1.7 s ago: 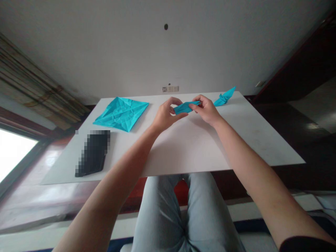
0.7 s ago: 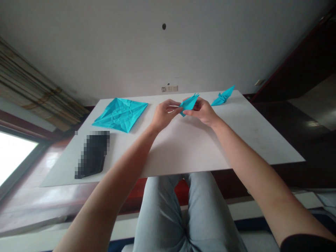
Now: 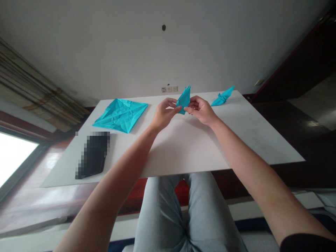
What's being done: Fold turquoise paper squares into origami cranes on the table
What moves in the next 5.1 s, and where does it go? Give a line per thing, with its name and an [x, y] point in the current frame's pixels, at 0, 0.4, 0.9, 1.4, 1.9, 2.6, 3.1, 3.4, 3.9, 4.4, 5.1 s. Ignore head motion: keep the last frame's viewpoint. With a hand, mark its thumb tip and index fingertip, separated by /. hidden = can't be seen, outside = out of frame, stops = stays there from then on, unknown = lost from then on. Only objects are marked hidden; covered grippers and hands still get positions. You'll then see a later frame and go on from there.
turquoise origami crane: [184, 100] [183, 100] [183, 102] [184, 103] [184, 102] [180, 103] [181, 107] [183, 108] [182, 114] stops
left hand: [183, 107]/[176, 105] [184, 110]/[175, 101] [179, 105]/[178, 103] [183, 109]/[179, 108] [183, 109]/[179, 109] [182, 109]/[173, 101] [180, 108]/[180, 107] [180, 107]/[183, 109] [183, 105]/[178, 105] [180, 101]/[177, 105] [179, 99]/[176, 105]
right hand: [183, 110]/[187, 103] [185, 106]/[189, 101] [185, 105]/[185, 106] [183, 111]/[188, 106] [181, 112]/[186, 108] [182, 110]/[186, 103] [184, 107]/[185, 104] [185, 105]/[187, 106] [181, 114]/[185, 110] [179, 116]/[186, 116] [180, 117]/[185, 116]

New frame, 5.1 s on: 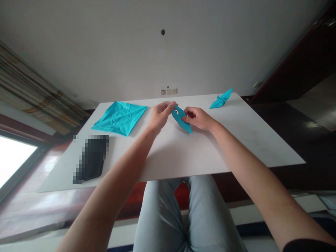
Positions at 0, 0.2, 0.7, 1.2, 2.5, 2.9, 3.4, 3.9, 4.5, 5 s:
turquoise origami crane: [181, 119] [182, 114] [183, 115] [184, 115] [180, 112] [184, 109] [202, 104] [206, 106] [191, 105] [185, 110]
left hand: [178, 102]/[176, 107] [185, 111]/[180, 111] [185, 111]/[180, 120] [185, 112]/[180, 121] [179, 108]/[178, 112] [177, 106]/[174, 106] [175, 105]/[173, 109] [175, 109]/[172, 109] [176, 114]/[176, 111] [184, 117]/[181, 114]
right hand: [179, 120]/[185, 119] [180, 116]/[185, 114] [188, 105]/[190, 101] [190, 106]/[192, 102] [195, 94]/[195, 99] [191, 99]/[194, 103] [212, 90]/[215, 90] [219, 97]/[223, 94] [195, 110]/[201, 110] [187, 114]/[192, 112]

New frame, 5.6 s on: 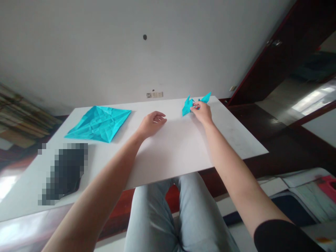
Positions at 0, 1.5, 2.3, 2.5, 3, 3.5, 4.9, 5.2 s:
creased turquoise paper square: [99, 123] [148, 105] [162, 115] [160, 115] [164, 117] [166, 115] [162, 126] [160, 131]
left hand: [164, 121]/[164, 118] [134, 94]/[136, 98] [148, 115]/[146, 108] [147, 110]/[146, 108] [160, 113]/[158, 108] [149, 108]/[147, 111] [159, 122]/[156, 115] [161, 128]/[156, 122]
right hand: [191, 108]/[193, 106] [172, 110]/[171, 107] [173, 108]/[175, 101] [174, 106]/[178, 105] [173, 106]/[175, 107] [177, 100]/[180, 102] [163, 131]/[172, 112] [164, 135]/[166, 111]

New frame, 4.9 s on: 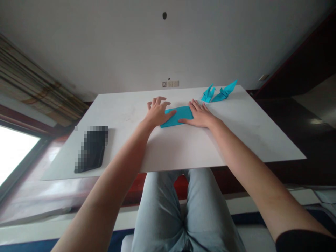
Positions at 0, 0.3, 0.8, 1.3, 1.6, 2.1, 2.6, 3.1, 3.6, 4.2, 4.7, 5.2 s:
creased turquoise paper square: [177, 116] [175, 121] [178, 98] [179, 105] [179, 114] [178, 120] [180, 121] [181, 120] [178, 113] [183, 100] [179, 115] [176, 121]
left hand: [174, 112]/[171, 104] [176, 118]/[171, 111] [169, 98]/[168, 92] [171, 96]/[168, 97] [171, 105]/[169, 100] [176, 122]/[176, 112] [171, 132]/[174, 113] [174, 119]/[174, 114] [174, 109]/[170, 103] [173, 104]/[170, 102] [171, 115]/[170, 109] [176, 120]/[178, 112]
right hand: [177, 121]/[189, 102] [178, 126]/[182, 100] [181, 103]/[187, 84] [185, 97]/[188, 99] [184, 104]/[187, 105] [176, 120]/[174, 110] [178, 123]/[186, 103] [178, 113]/[178, 106] [183, 104]/[185, 106] [193, 90]/[199, 92] [191, 111]/[192, 107] [184, 113]/[186, 117]

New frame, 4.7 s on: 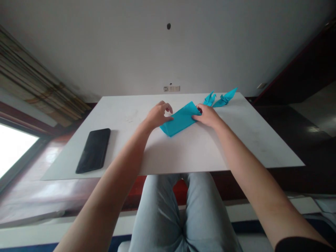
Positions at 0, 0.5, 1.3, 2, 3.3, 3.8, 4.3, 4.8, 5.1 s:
creased turquoise paper square: [181, 119] [177, 125] [177, 125] [184, 119] [179, 116] [181, 120] [181, 123] [181, 120] [181, 117]
left hand: [173, 119]/[171, 113] [177, 123]/[179, 116] [178, 118]/[177, 117] [184, 111]/[175, 111] [171, 115]/[167, 111] [172, 118]/[177, 116] [176, 119]/[177, 117] [175, 120]/[171, 114] [172, 117]/[168, 112]
right hand: [192, 116]/[193, 112] [185, 117]/[187, 121] [184, 127]/[191, 113] [188, 102]/[187, 103] [185, 123]/[182, 121] [183, 124]/[183, 121] [179, 118]/[174, 115] [184, 115]/[185, 107] [186, 109]/[188, 106]

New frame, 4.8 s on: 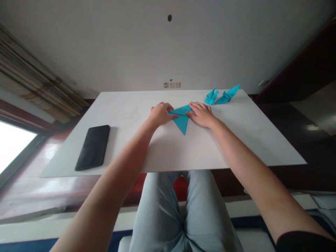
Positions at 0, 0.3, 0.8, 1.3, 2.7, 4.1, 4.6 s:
creased turquoise paper square: [182, 117] [182, 115] [184, 104] [193, 110] [194, 100] [185, 105] [182, 115]
left hand: [176, 117]/[172, 111] [173, 114]/[169, 109] [175, 102]/[171, 100] [184, 103]/[180, 106] [189, 114]/[186, 94] [179, 101]/[178, 97] [178, 125]/[178, 113]
right hand: [185, 112]/[186, 104] [187, 106]/[189, 102] [190, 103]/[187, 96] [185, 108]/[186, 104] [187, 103]/[188, 97] [189, 103]/[187, 94] [185, 122]/[183, 114]

